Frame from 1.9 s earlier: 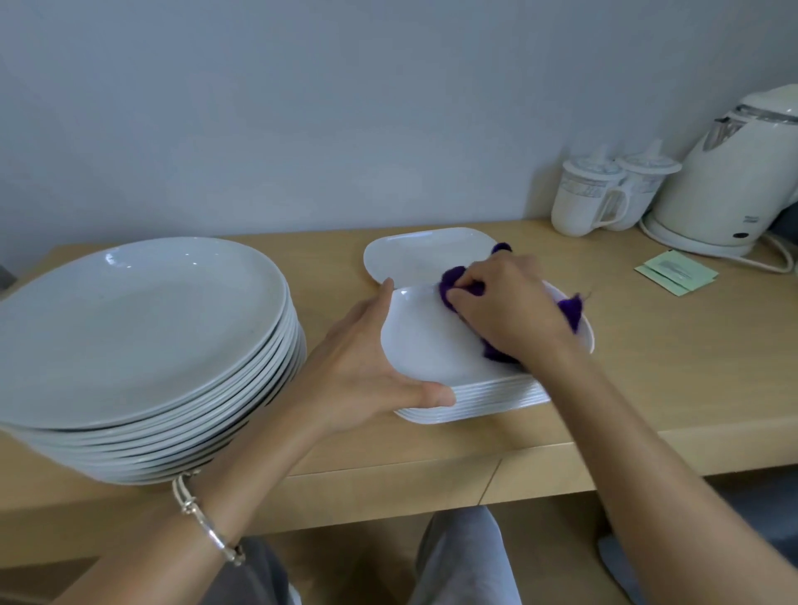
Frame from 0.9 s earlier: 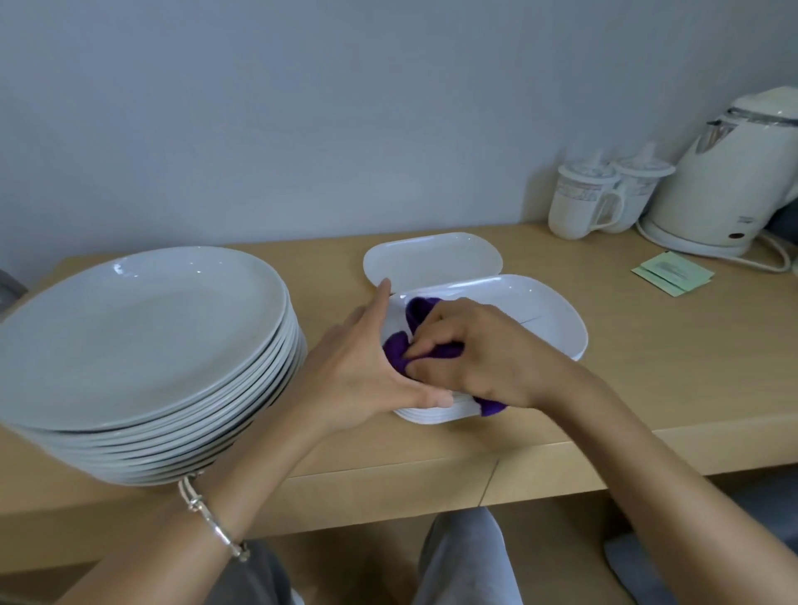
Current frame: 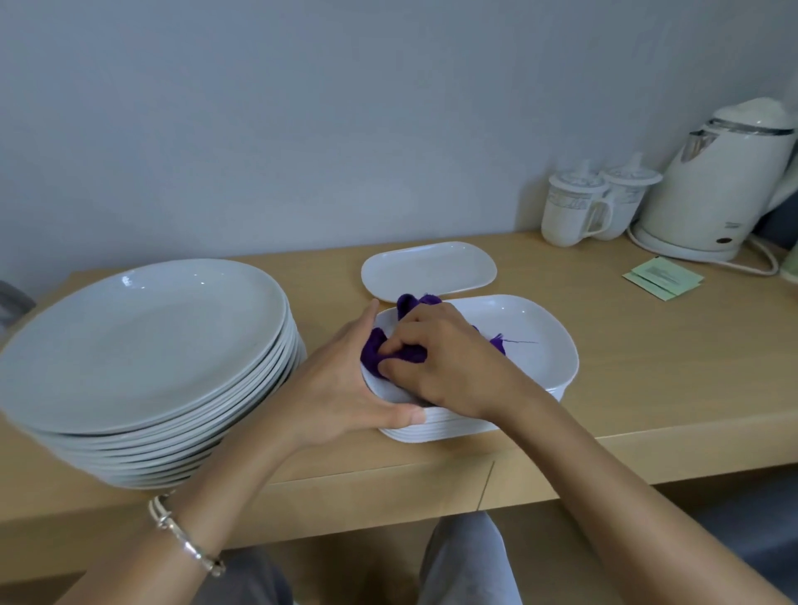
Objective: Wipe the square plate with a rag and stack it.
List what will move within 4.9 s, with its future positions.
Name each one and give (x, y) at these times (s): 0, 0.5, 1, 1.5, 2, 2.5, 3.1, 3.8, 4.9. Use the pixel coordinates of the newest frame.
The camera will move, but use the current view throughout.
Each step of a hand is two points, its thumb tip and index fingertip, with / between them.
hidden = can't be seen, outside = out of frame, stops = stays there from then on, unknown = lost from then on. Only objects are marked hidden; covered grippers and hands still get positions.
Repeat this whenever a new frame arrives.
purple rag: (405, 349) (443, 318) (512, 335) (446, 327) (525, 293) (570, 242) (470, 308) (465, 314) (417, 346)
white square plate: (471, 349) (469, 350) (464, 349) (470, 348) (471, 350) (474, 333) (457, 343) (473, 352) (476, 348)
left hand: (412, 416)/(412, 325) (424, 418)/(402, 300) (425, 419)/(394, 291) (418, 422)/(402, 305) (418, 412)/(412, 335) (416, 342)/(391, 356) (377, 284)/(374, 334) (446, 413)/(420, 317) (438, 407)/(433, 326)
right hand: (378, 362)/(372, 362) (416, 320)/(418, 318) (491, 348)/(488, 349) (429, 340)/(426, 341) (498, 283)/(498, 285) (547, 224)/(551, 222) (447, 313)/(446, 291) (445, 323)/(432, 285) (394, 355)/(393, 335)

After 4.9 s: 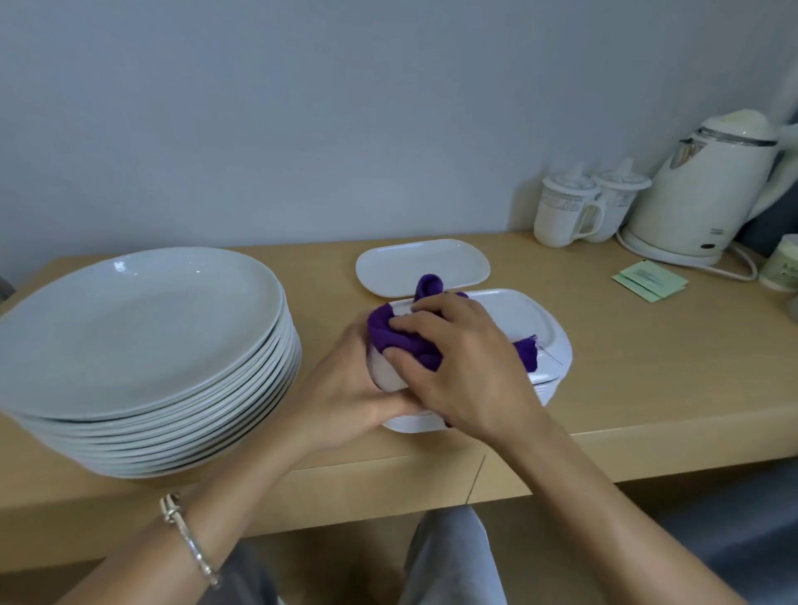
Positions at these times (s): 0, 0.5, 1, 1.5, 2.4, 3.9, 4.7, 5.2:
purple rag: (414, 339) (443, 315) (477, 278) (452, 299) (484, 302) (544, 267) (498, 258) (493, 271)
white square plate: (471, 342) (468, 347) (465, 342) (463, 344) (456, 343) (450, 328) (418, 251) (420, 265)
left hand: (433, 399)/(429, 320) (432, 399)/(412, 313) (435, 397)/(410, 310) (434, 396)/(411, 306) (435, 398)/(412, 311) (347, 364)/(359, 313) (370, 265)/(365, 260) (371, 264)/(354, 277)
right hand: (391, 347)/(390, 327) (422, 317)/(419, 289) (451, 276)/(452, 268) (431, 308)/(423, 282) (470, 305)/(467, 283) (529, 259)/(518, 240) (483, 251)/(475, 233) (475, 265)/(468, 248)

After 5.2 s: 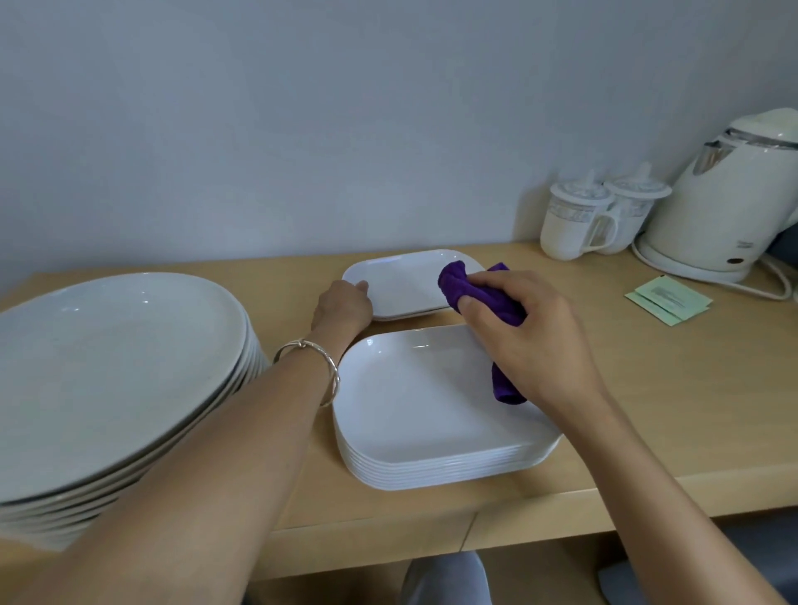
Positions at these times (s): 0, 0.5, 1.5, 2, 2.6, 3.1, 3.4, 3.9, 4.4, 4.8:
purple rag: (486, 303) (498, 297) (382, 376) (434, 351) (482, 345) (495, 359) (412, 353) (514, 329) (387, 407) (449, 342)
white square plate: (414, 282) (420, 280) (385, 300) stops
white square plate: (445, 394) (445, 394) (462, 387) (455, 391) (454, 388) (453, 388) (464, 386) (455, 387) stops
left hand: (360, 281)/(344, 294) (372, 261)/(350, 263) (412, 485)/(376, 355) (410, 476)/(384, 363) (410, 477)/(381, 367) (409, 475)/(382, 362) (412, 481)/(379, 332) (410, 476)/(377, 352) (410, 482)/(374, 335) (406, 478)/(370, 352)
right hand: (466, 296)/(459, 276) (479, 290)/(471, 270) (350, 391)/(351, 373) (416, 357)/(421, 334) (470, 345)/(475, 321) (475, 364)/(468, 338) (348, 378)/(355, 341) (505, 335)/(507, 303) (364, 428)/(356, 422) (430, 343)/(432, 343)

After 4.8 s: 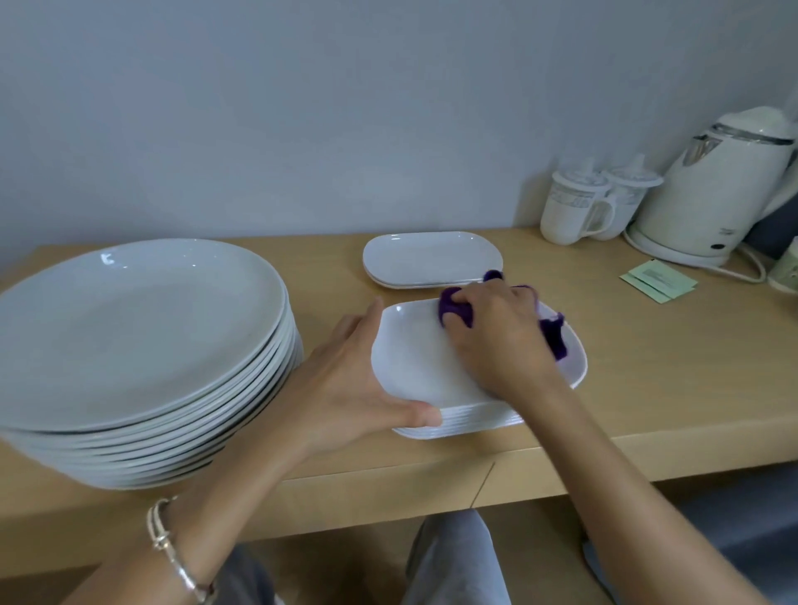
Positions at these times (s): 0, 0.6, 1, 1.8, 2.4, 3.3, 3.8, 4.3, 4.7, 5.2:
purple rag: (468, 309) (490, 309) (461, 363) (596, 218) (472, 309) (412, 346) (416, 332) (440, 323) (416, 311) (400, 335)
white square plate: (478, 353) (477, 349) (481, 348) (470, 306) (464, 349) (475, 357) (483, 342) (486, 327) (467, 323) (471, 338)
left hand: (438, 424)/(396, 317) (439, 423)/(402, 330) (443, 420)/(418, 310) (407, 279)/(370, 328) (385, 281)/(373, 335) (444, 427)/(416, 324) (462, 420)/(424, 312) (440, 393)/(411, 312) (463, 395)/(428, 297) (450, 412)/(438, 326)
right hand: (451, 309)/(450, 312) (480, 311)/(474, 306) (448, 385)/(427, 378) (569, 213)/(561, 182) (460, 307)/(445, 297) (394, 354)/(383, 323) (403, 333)/(394, 314) (426, 333)/(416, 313) (401, 316)/(396, 317) (386, 338)/(380, 334)

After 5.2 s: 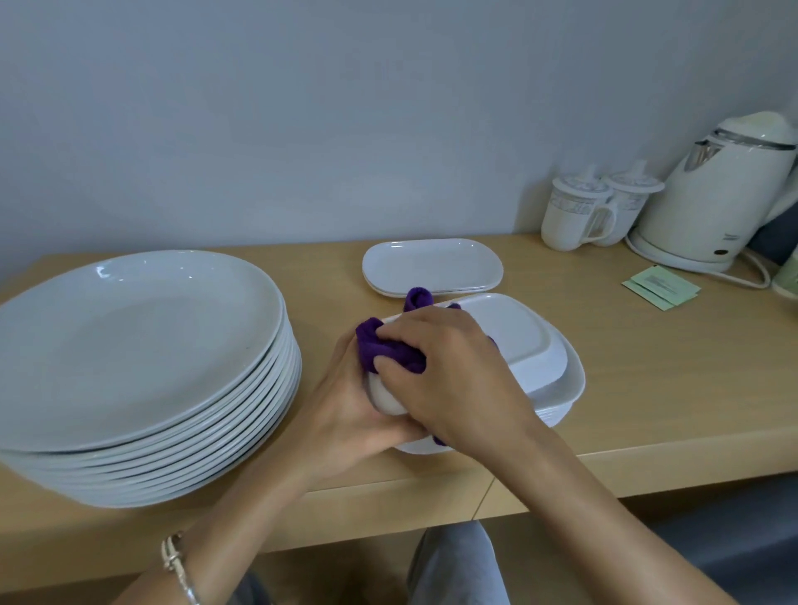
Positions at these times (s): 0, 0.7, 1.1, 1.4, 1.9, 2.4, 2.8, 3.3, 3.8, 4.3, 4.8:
purple rag: (399, 348) (405, 352) (401, 350) (472, 314) (447, 312) (428, 308) (433, 386) (517, 375) (427, 314) (554, 320) (411, 330)
white square plate: (470, 352) (476, 359) (479, 360) (465, 363) (468, 365) (469, 363) (477, 365) (466, 368) (476, 368) (476, 359) (473, 357)
left hand: (450, 428)/(437, 340) (444, 444)/(410, 326) (451, 435)/(422, 324) (438, 440)/(394, 314) (437, 439)/(401, 322) (439, 435)/(414, 318) (441, 438)/(430, 333) (435, 445)/(416, 330) (436, 437)/(416, 320) (439, 440)/(420, 326) (439, 427)/(419, 330)
right hand: (384, 351)/(379, 347) (390, 363)/(385, 335) (388, 360)/(393, 350) (457, 311)/(459, 289) (436, 311)/(431, 286) (414, 308)/(406, 284) (423, 407)/(388, 384) (507, 389)/(475, 372) (418, 303)/(406, 289) (535, 284)/(527, 289) (396, 320)/(391, 310)

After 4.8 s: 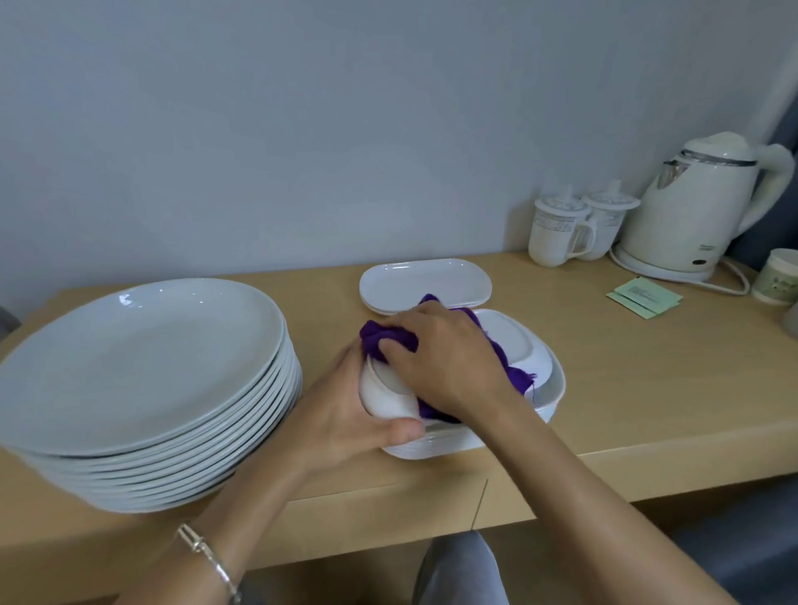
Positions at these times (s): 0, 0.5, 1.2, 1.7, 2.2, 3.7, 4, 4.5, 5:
purple rag: (401, 343) (494, 320) (537, 292) (467, 346) (465, 346) (404, 391) (475, 340) (476, 382) (399, 383)
white square plate: (456, 364) (459, 377) (435, 305) (426, 271) (425, 282) (411, 281) stops
left hand: (428, 431)/(409, 343) (436, 462)/(424, 346) (380, 295)/(366, 272) (367, 248)/(372, 248) (361, 284)/(357, 280) (432, 447)/(403, 351) (428, 438)/(399, 340) (429, 446)/(403, 348) (427, 447)/(404, 347)
right hand: (387, 335)/(384, 326) (487, 313)/(481, 302) (522, 268)/(512, 255) (453, 344)/(439, 333) (452, 344)/(439, 327) (383, 401)/(382, 397) (464, 336)/(468, 327) (458, 401)/(452, 395) (374, 394)/(372, 397)

